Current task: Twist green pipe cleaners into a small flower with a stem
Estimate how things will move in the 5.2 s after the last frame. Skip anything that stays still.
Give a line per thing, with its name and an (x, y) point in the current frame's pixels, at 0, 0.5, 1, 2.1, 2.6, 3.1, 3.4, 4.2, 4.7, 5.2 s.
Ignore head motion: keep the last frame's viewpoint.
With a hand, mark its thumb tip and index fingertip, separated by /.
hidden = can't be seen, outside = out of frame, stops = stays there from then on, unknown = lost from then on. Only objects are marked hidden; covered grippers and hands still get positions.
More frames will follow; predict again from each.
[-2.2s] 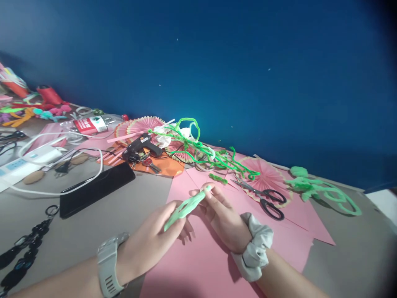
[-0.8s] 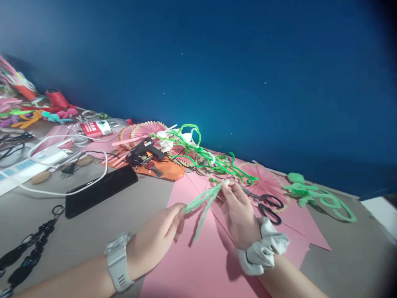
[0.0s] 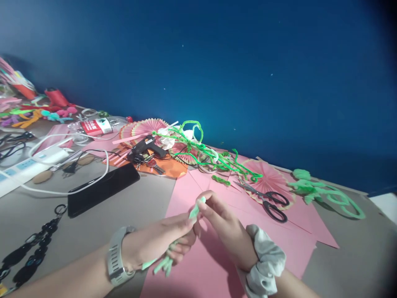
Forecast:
light green pipe cleaner bundle: (194, 214) (197, 209) (196, 222) (203, 207) (204, 200) (205, 195) (204, 194) (200, 210) (190, 238) (198, 212)
left hand: (196, 217)/(197, 237) (191, 211)/(190, 236) (196, 217)/(192, 242) (188, 209)/(180, 228) (185, 206)/(180, 221) (182, 200)/(178, 220) (180, 199)/(174, 222) (173, 191)/(190, 209) (196, 223)/(203, 247) (193, 214)/(194, 236)
right hand: (199, 202)/(198, 207) (207, 195)/(205, 204) (203, 201)/(200, 214) (214, 195)/(207, 202) (220, 188)/(214, 193) (223, 183)/(219, 191) (223, 182)/(221, 195) (216, 191)/(216, 207) (198, 215)/(197, 225) (204, 205)/(195, 209)

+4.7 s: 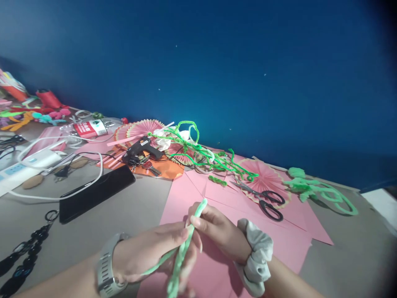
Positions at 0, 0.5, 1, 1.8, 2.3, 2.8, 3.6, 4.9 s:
light green pipe cleaner bundle: (185, 242) (193, 214) (194, 216) (191, 207) (190, 207) (190, 210) (194, 224) (188, 220)
left hand: (191, 225)/(199, 250) (189, 216)/(190, 238) (186, 222)/(188, 243) (183, 219)/(186, 230) (180, 213)/(184, 232) (179, 214)/(178, 224) (185, 221)/(182, 240) (189, 225)/(184, 239)
right hand: (193, 218)/(193, 228) (199, 207)/(191, 211) (205, 197)/(205, 213) (195, 210)/(192, 211) (200, 207)/(193, 217) (203, 207)/(195, 210) (211, 223)/(206, 230) (208, 217)/(198, 219)

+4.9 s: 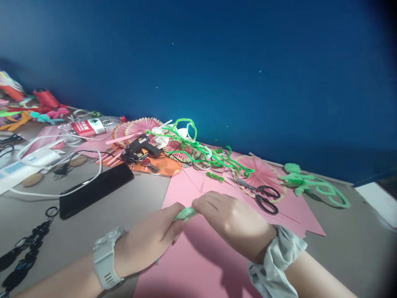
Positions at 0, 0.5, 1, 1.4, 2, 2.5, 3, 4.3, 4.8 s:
light green pipe cleaner bundle: (185, 214) (189, 214) (185, 209) (181, 224) (186, 221) (186, 224) (188, 219) (186, 205) (188, 204)
left hand: (186, 218)/(181, 231) (186, 219)/(182, 231) (184, 212)/(180, 234) (181, 212)/(179, 236) (186, 217)/(184, 233) (186, 220)/(191, 238) (187, 223)/(182, 246) (181, 213)/(174, 232) (180, 210)/(184, 229)
right hand: (204, 210)/(195, 212) (204, 211)/(199, 217) (198, 209)/(192, 208) (198, 214)/(197, 223) (200, 216)/(192, 222) (202, 219)/(194, 228) (197, 216)/(198, 225) (202, 198)/(191, 197) (201, 198)/(198, 216)

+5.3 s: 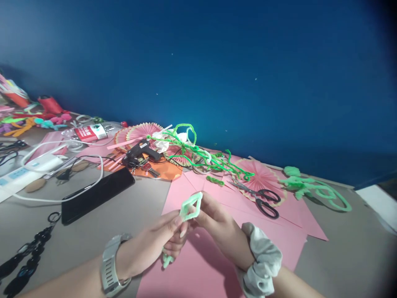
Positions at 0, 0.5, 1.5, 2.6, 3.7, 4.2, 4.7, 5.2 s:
light green pipe cleaner bundle: (189, 210) (191, 228) (185, 229) (191, 237) (186, 207) (187, 210) (191, 224) (191, 226)
left hand: (182, 213)/(177, 234) (183, 233)/(173, 253) (177, 216)/(169, 250) (180, 235)/(171, 256) (177, 210)/(176, 232) (177, 214)/(178, 228) (186, 226)/(180, 238) (187, 226)/(186, 239)
right hand: (192, 205)/(191, 206) (205, 220)/(198, 232) unknown

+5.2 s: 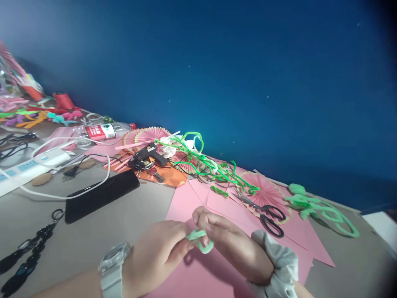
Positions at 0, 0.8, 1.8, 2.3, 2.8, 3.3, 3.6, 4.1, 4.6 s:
light green pipe cleaner bundle: (197, 238) (198, 251) (198, 244) (197, 236) (195, 231) (196, 224) (198, 225) (196, 236) (201, 241)
left hand: (192, 238)/(190, 252) (187, 232)/(185, 266) (187, 232)/(190, 258) (191, 233)/(196, 253) (187, 226)/(182, 250) (187, 224)/(182, 247) (188, 226)/(185, 252) (191, 227)/(193, 257) (197, 242)/(199, 264)
right hand: (204, 218)/(205, 239) (216, 235)/(210, 248) (213, 224)/(207, 252) (208, 224)/(197, 245) (202, 221)/(198, 241) (197, 224)/(195, 236) (192, 227)/(194, 235) (196, 236)/(197, 251) (198, 235)/(200, 251)

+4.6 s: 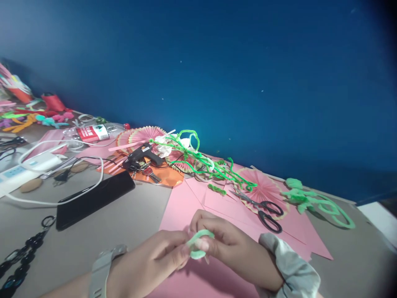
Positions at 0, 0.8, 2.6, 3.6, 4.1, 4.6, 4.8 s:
light green pipe cleaner bundle: (198, 243) (188, 223) (180, 202) (187, 211) (189, 212) (189, 210) (191, 213)
single light green pipe cleaner: hidden hidden (189, 220) (239, 248) (248, 272) (246, 267) (241, 249)
left hand: (194, 244)/(196, 266) (183, 227)/(191, 247) (176, 216)/(182, 229) (178, 223)/(182, 239) (181, 221)/(187, 232) (179, 214)/(183, 227) (179, 216)/(184, 229)
right hand: (194, 237)/(197, 253) (226, 186)/(226, 175) (195, 223)/(182, 218) (190, 232)/(185, 232) (188, 232)/(188, 241) (187, 224)/(188, 225) (186, 224)/(184, 226)

